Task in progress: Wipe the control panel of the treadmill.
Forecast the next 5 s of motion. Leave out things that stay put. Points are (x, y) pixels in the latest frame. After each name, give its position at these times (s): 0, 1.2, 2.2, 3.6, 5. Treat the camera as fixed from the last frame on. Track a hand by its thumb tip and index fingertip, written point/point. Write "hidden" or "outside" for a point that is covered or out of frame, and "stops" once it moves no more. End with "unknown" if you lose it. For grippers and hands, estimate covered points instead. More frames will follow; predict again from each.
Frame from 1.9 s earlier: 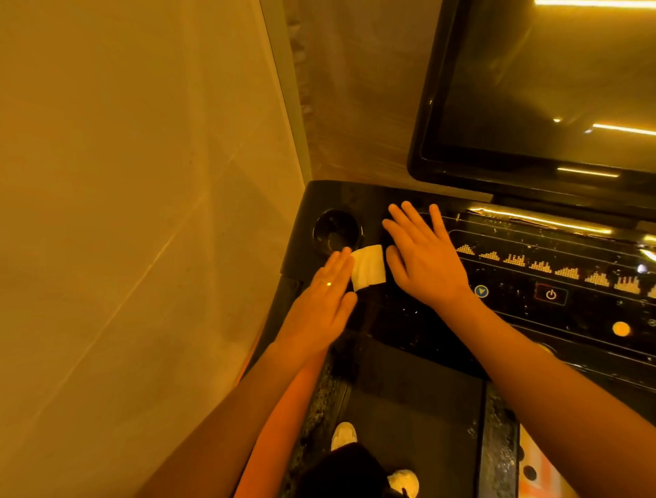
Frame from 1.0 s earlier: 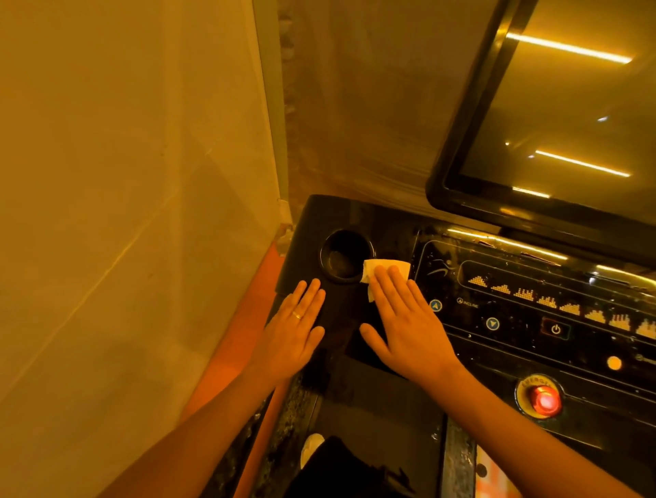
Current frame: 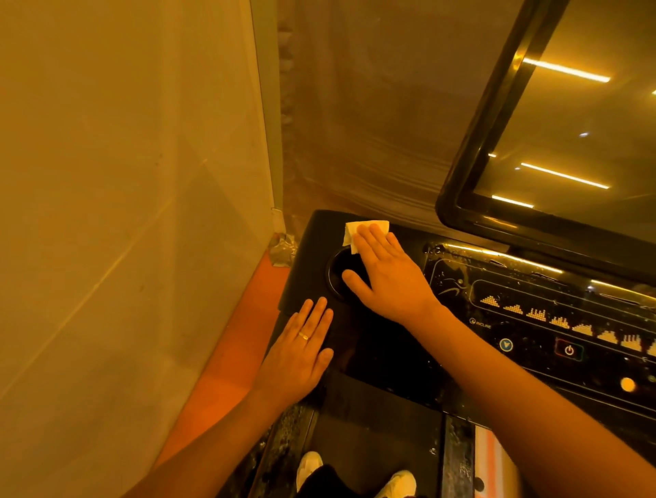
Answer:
folded yellow cleaning cloth: (366, 236) (389, 244) (397, 262) (401, 299) (411, 263)
left hand: (330, 345)/(326, 310) (329, 343)/(327, 307) (330, 341)/(327, 307) (387, 266)/(387, 239) (382, 260)/(386, 234)
right hand: (344, 268)/(356, 229) (357, 261)/(381, 227) (359, 282)/(387, 244) (373, 327)/(388, 278) (390, 287)/(406, 245)

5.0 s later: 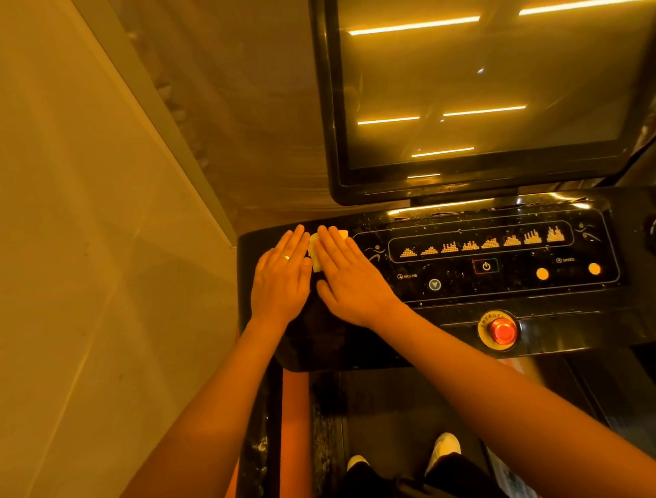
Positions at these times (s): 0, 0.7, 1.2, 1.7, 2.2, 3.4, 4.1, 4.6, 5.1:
folded yellow cleaning cloth: (328, 249) (330, 286) (328, 302) (331, 260) (333, 258) (340, 275) (342, 232) (345, 231) (347, 240)
right hand: (320, 278)/(319, 236) (322, 313)/(327, 275) (321, 333)/(325, 295) (325, 283)/(329, 249) (326, 283)/(334, 248) (333, 299)/(342, 264) (336, 257)/(346, 223) (339, 259)/(348, 225) (340, 269)/(350, 233)

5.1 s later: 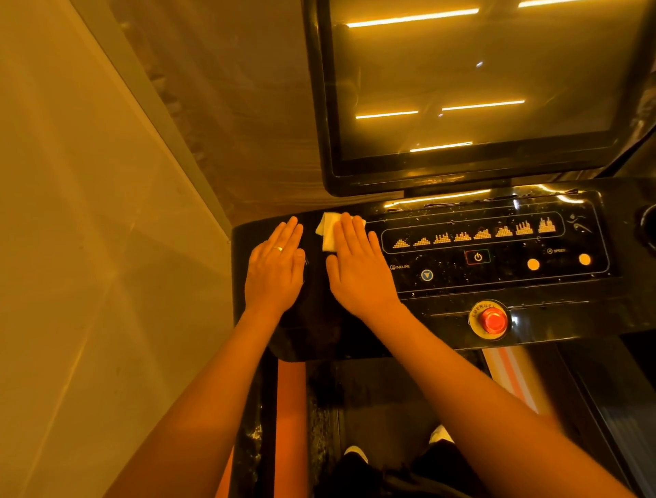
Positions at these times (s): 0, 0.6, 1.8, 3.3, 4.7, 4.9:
folded yellow cleaning cloth: (340, 231) (345, 281) (352, 215) (362, 300) (366, 223) (369, 258)
right hand: (334, 260)/(344, 225) (338, 305)/(347, 267) (343, 240)/(354, 207) (356, 329)/(365, 290) (358, 250)/(371, 216) (362, 291)/(374, 253)

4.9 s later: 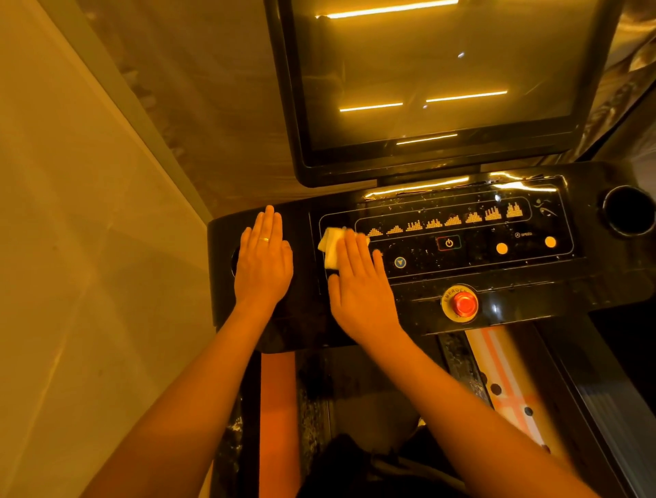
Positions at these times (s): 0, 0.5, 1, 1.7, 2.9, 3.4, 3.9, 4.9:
folded yellow cleaning cloth: (342, 247) (347, 269) (342, 202) (353, 239) (355, 228) (356, 211) (360, 240) (360, 207)
left hand: (281, 241)/(272, 216) (282, 241)/(273, 216) (281, 241)/(272, 215) (283, 242)/(272, 215) (290, 239)/(272, 215) (289, 239)/(272, 214) (313, 243)/(301, 216) (309, 243)/(302, 216)
right hand: (336, 280)/(348, 243) (341, 301)/(351, 263) (336, 227)/(347, 196) (344, 263)/(358, 227) (352, 255)/(357, 219) (352, 239)/(357, 203) (360, 267)/(361, 231) (359, 228)/(361, 195)

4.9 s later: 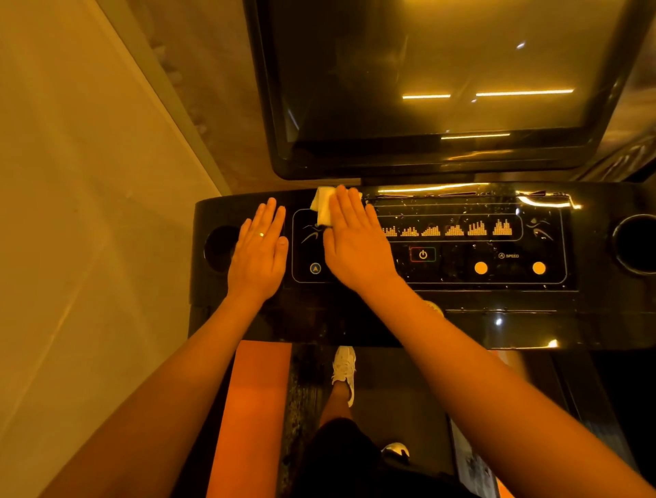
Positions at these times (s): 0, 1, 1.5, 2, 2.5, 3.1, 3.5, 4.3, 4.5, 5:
folded yellow cleaning cloth: (335, 205) (338, 224) (336, 241) (331, 274) (341, 225) (344, 253) (348, 232) (346, 281) (350, 226) (352, 236)
right hand: (330, 227)/(339, 193) (332, 249)/(341, 214) (330, 270)/(342, 233) (326, 303)/(334, 263) (335, 251)/(344, 215) (339, 279)/(345, 241) (342, 258)/(351, 221) (340, 303)/(347, 265) (346, 245)/(355, 210) (348, 256)/(356, 221)

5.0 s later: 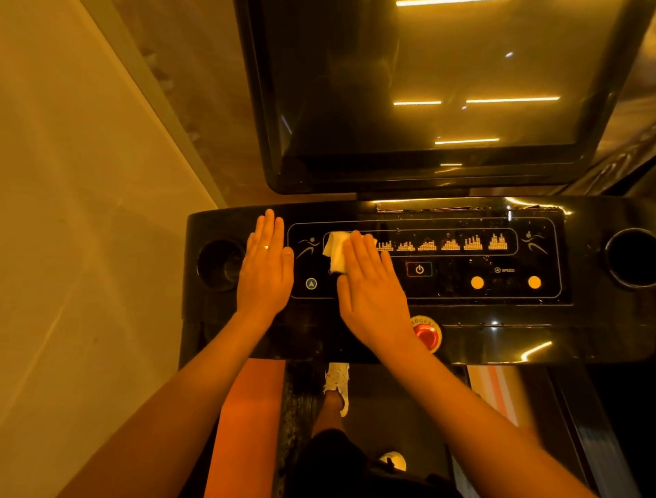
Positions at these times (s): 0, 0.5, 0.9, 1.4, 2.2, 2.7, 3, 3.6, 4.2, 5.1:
folded yellow cleaning cloth: (348, 252) (348, 283) (354, 270) (355, 290) (362, 291) (360, 284) (367, 219) (365, 220) (365, 231) (360, 243)
left hand: (285, 246)/(274, 217) (285, 247)/(274, 218) (285, 246)/(274, 218) (317, 270)/(310, 237) (391, 332)/(375, 283) (396, 324)/(375, 275) (404, 250)/(383, 208) (383, 233)/(385, 208) (378, 247)/(382, 214) (378, 259)/(380, 230)
right hand: (344, 271)/(352, 235) (341, 306)/(349, 266) (347, 296)/(357, 257) (367, 300)/(377, 256) (520, 249)/(530, 217) stops

